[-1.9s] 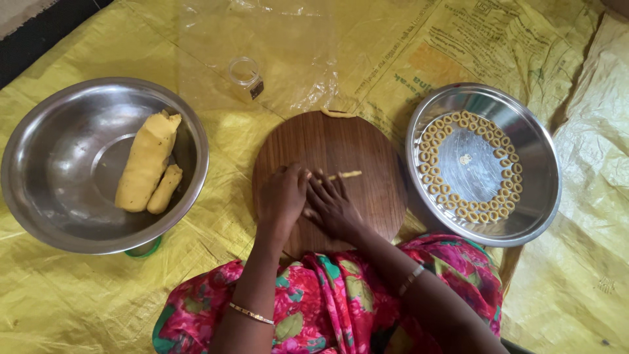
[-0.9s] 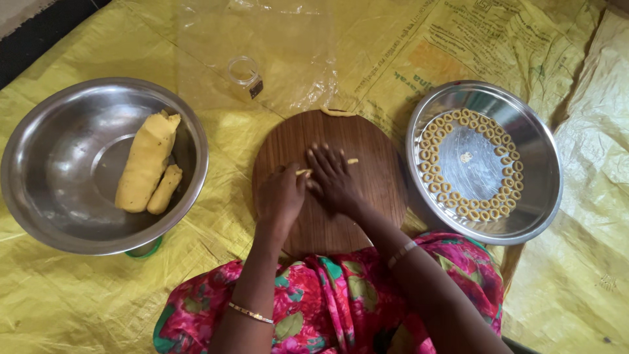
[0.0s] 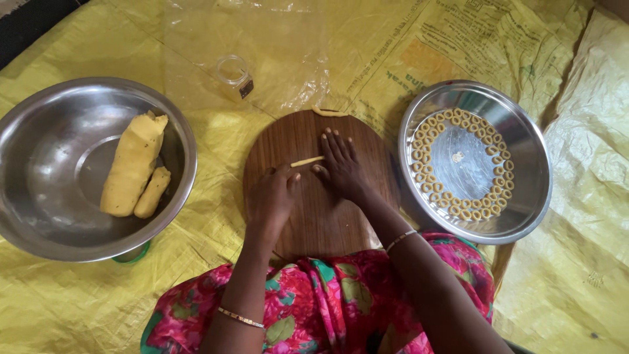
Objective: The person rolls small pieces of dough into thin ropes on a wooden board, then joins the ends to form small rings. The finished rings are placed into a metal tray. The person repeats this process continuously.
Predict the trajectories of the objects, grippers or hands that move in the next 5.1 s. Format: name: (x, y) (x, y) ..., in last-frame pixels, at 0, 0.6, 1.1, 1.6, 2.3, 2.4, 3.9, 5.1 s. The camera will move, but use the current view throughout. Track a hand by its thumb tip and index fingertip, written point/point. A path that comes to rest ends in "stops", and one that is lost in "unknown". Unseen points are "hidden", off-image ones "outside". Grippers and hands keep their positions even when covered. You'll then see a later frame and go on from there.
thin yellow dough rope: (320, 158) (324, 156) (332, 168) (338, 180) (335, 166) (339, 178) (332, 168) (336, 179)
right hand: (313, 167)/(325, 135) (325, 164)/(336, 134) (338, 185)/(351, 151) (369, 195)/(372, 167) (343, 178)/(358, 146) (354, 197)/(364, 164) (318, 182)/(330, 147) (310, 222)/(315, 184)

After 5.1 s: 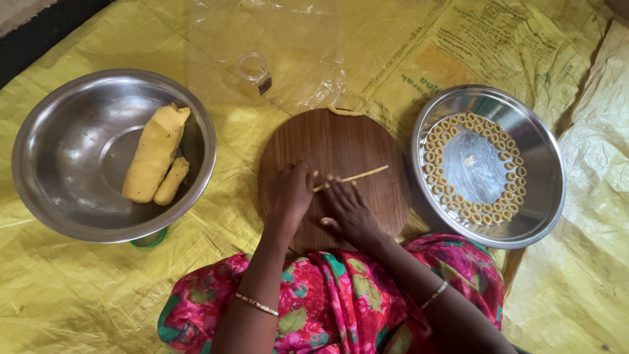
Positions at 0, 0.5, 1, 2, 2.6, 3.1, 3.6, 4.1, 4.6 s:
thin yellow dough rope: (350, 178) (351, 175) (344, 162) (343, 174) (341, 181) (339, 182) (337, 164) (337, 165) (338, 183)
left hand: (315, 171)/(305, 170) (310, 167)/(303, 166) (308, 168)/(298, 167) (297, 160)/(287, 157) stops
right hand: (322, 219)/(329, 182) (309, 216)/(317, 180) (301, 182)/(304, 152) (293, 214)/(293, 183) (297, 220)/(296, 191) (313, 201)/(312, 174) (295, 182)/(300, 151) (295, 185)/(302, 154) (307, 217)/(313, 184)

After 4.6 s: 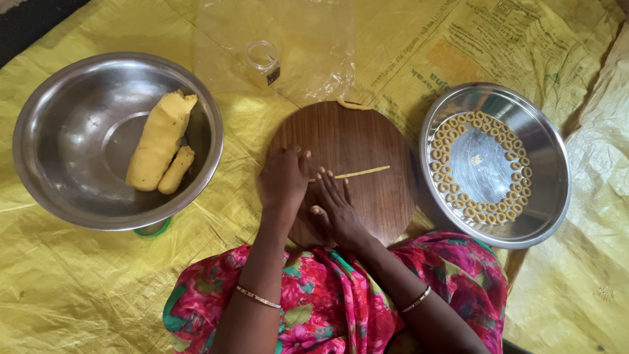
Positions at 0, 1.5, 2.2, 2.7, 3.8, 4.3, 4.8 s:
thin yellow dough rope: (346, 176) (344, 163) (342, 167) (342, 177) (339, 173) (337, 168) (341, 172)
left hand: (307, 154)/(297, 152) (296, 149)/(286, 145) (294, 149)/(284, 147) (296, 148)/(286, 145) (293, 151)/(284, 150) (297, 150)/(287, 150) (298, 149)/(289, 147)
right hand: (314, 209)/(320, 177) (283, 193)/(282, 162) (280, 203)/(279, 173) (286, 217)/(286, 188) (387, 164)/(380, 156) (364, 164)/(375, 136) (372, 184)/(379, 155)

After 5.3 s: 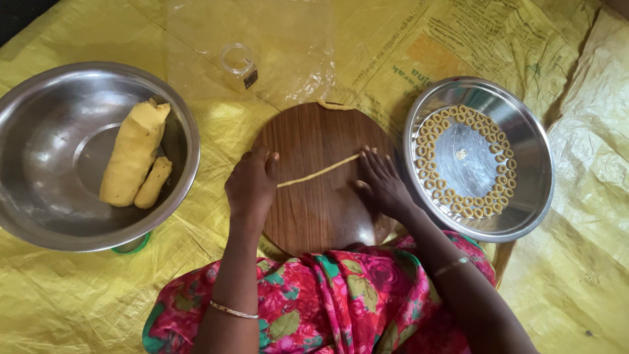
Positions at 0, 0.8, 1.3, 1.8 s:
thin yellow dough rope: (323, 171) (328, 174) (326, 163) (324, 156)
right hand: (359, 179)/(365, 150) (347, 192)/(356, 160) (343, 187)/(352, 155) (326, 166)/(335, 136)

